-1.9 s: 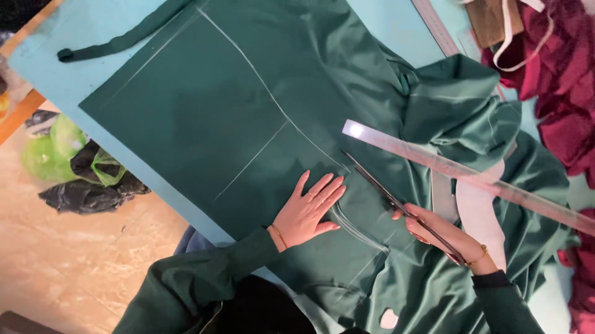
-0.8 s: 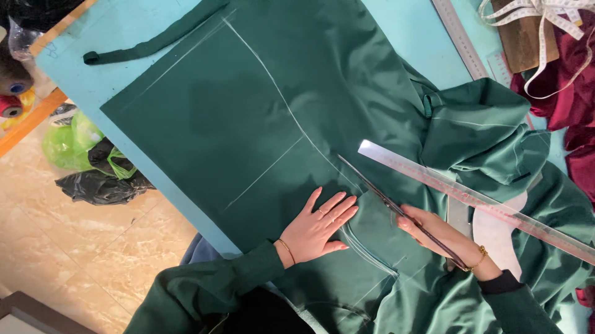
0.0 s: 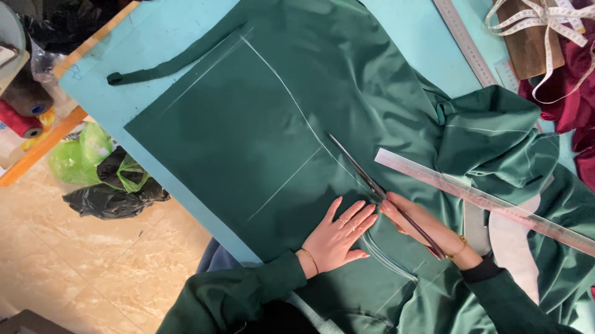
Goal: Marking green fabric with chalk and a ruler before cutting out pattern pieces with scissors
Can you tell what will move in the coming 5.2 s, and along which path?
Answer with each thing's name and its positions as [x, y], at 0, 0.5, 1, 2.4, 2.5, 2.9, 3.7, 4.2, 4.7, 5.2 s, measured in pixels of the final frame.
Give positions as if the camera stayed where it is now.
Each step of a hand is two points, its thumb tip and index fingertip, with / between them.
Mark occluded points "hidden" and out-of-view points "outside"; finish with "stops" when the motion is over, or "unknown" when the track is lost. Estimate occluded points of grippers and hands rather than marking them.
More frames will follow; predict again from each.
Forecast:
red-handled tailor's scissors: [383, 195] [366, 183] [353, 169] [320, 109] [317, 105] [298, 82] [295, 76] [273, 53] [347, 50] [358, 72]
long green fabric pattern piece: [288, 186] [284, 182] [277, 179] [270, 170] [269, 169] [271, 169] [265, 166] [270, 166] [275, 177] [278, 180]
large green fabric sheet: [442, 204] [442, 204] [442, 204] [442, 204] [442, 204] [442, 204] [442, 204] [442, 204] [442, 204] [415, 154]
left hand: [370, 255]/[377, 216] [361, 264]/[373, 222] [355, 268]/[369, 225] [345, 269]/[366, 230] [343, 268]/[365, 229] [340, 267]/[366, 229] [340, 240]/[354, 218] [287, 175]/[292, 163] [286, 181]/[290, 159] [360, 96]/[380, 58]
right hand: [381, 203]/[390, 218] [363, 191]/[371, 205] [350, 175]/[357, 190] [329, 111]/[338, 118] [310, 110]/[332, 125] [293, 88]/[315, 101] [286, 80]/[312, 94] [266, 56]/[296, 72] [357, 83]/[365, 46] [374, 223]/[398, 209]

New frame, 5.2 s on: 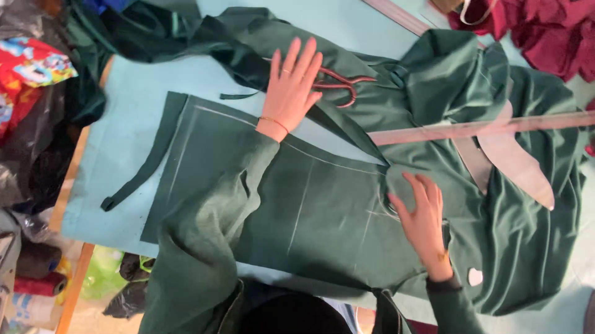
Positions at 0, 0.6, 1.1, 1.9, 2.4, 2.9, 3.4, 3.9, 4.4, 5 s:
long green fabric pattern piece: [293, 204] [288, 199] [288, 205] [296, 204] [297, 215] [292, 215] [286, 220] [284, 222] [283, 220] [286, 216]
large green fabric sheet: [390, 116] [415, 156] stops
left hand: [321, 96]/[322, 58] [380, 239]/[381, 203] [387, 262]/[382, 232] [276, 149]/[285, 135] [260, 155]/[257, 155] [251, 144]/[261, 133] [205, 134]/[201, 136] [179, 138]/[181, 150] [193, 136]/[197, 132] [201, 118]/[203, 128]
right hand: [391, 196]/[404, 174] [431, 248]/[455, 234] [436, 249]/[445, 238] [366, 192]/[380, 183] [371, 225]/[368, 221] [345, 213]/[356, 194] [359, 215]/[354, 211] stops

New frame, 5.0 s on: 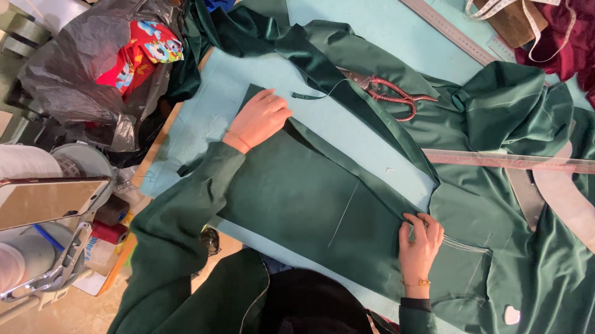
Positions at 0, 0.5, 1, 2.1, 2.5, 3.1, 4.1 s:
long green fabric pattern piece: [337, 212] [339, 209] [341, 208] [331, 204] [342, 204] [355, 215] [352, 215]
left hand: [281, 109]/[281, 118] [291, 111]/[287, 110] [293, 131]/[289, 120] [389, 248]/[404, 232] [413, 292]/[429, 277] [435, 292]/[436, 278] [418, 266]/[419, 258]
right hand: [408, 223]/[405, 216] [408, 221]/[416, 208] [424, 213]/[427, 207] [471, 272]/[488, 273] [477, 266]/[489, 266] [471, 275]/[474, 281] [469, 286]/[472, 281]

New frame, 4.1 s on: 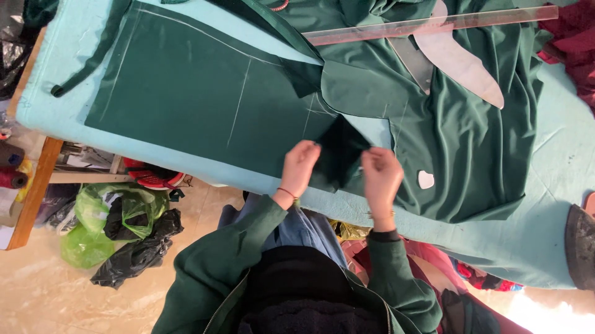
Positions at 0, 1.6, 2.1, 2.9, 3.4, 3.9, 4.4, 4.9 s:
long green fabric pattern piece: [237, 107] hidden hidden [298, 237] [316, 176] [306, 158] [300, 149] [302, 151]

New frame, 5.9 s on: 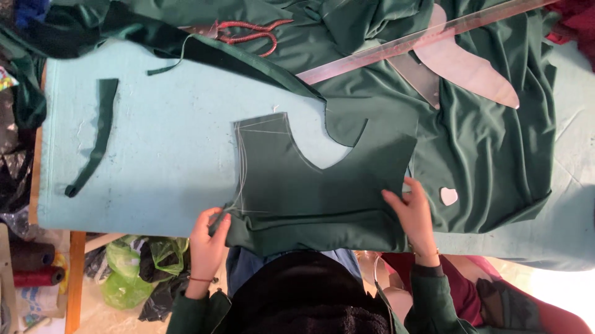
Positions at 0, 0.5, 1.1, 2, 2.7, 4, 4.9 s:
long green fabric pattern piece: [316, 202] [310, 231] [314, 172] [184, 142] [185, 147] [207, 157] [186, 165]
left hand: [228, 220]/[224, 212] [310, 252]/[305, 239] [264, 237]/[271, 215] [158, 230]/[162, 213] [247, 196]/[238, 197] [183, 109]/[163, 90] [277, 198]/[275, 191]
right hand: [384, 194]/[395, 187] [312, 249]/[313, 239] [358, 103]/[354, 86] [345, 135]/[343, 127] [294, 157]/[292, 155] [315, 138]/[325, 123] [343, 175]/[350, 164]

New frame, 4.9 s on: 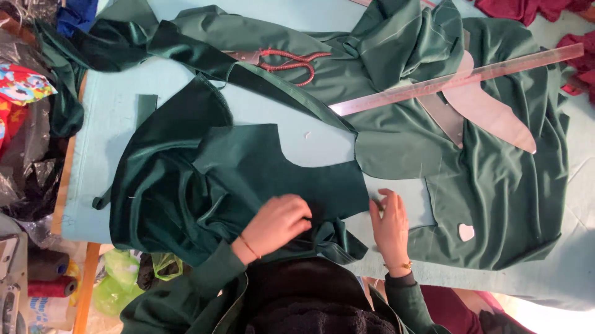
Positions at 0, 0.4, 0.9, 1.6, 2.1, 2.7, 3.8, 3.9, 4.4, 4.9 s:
long green fabric pattern piece: [223, 186] [237, 190] [235, 191] [226, 178] [225, 180] [158, 162] stops
chalk-marked green bodice piece: [407, 42] [407, 42] [407, 42] [408, 38] [432, 24] [370, 228] [267, 199] [271, 198] [269, 193] [266, 200]
left hand: [310, 224]/[308, 216] [293, 183]/[284, 148] [295, 178]/[281, 144] [295, 172]/[279, 137] [292, 170]/[276, 137] [400, 265]/[401, 174] [225, 166]/[224, 158] [228, 162]/[226, 153] [213, 154]/[208, 135] [270, 177]/[262, 156]
right hand: [371, 204]/[379, 194] [352, 201]/[363, 179] [369, 193]/[381, 174] [409, 35]/[438, 11] outside/[485, 5] [385, 231]/[381, 219] [334, 196]/[337, 174] [335, 186]/[339, 170] [348, 172]/[352, 163] [342, 174]/[349, 169]

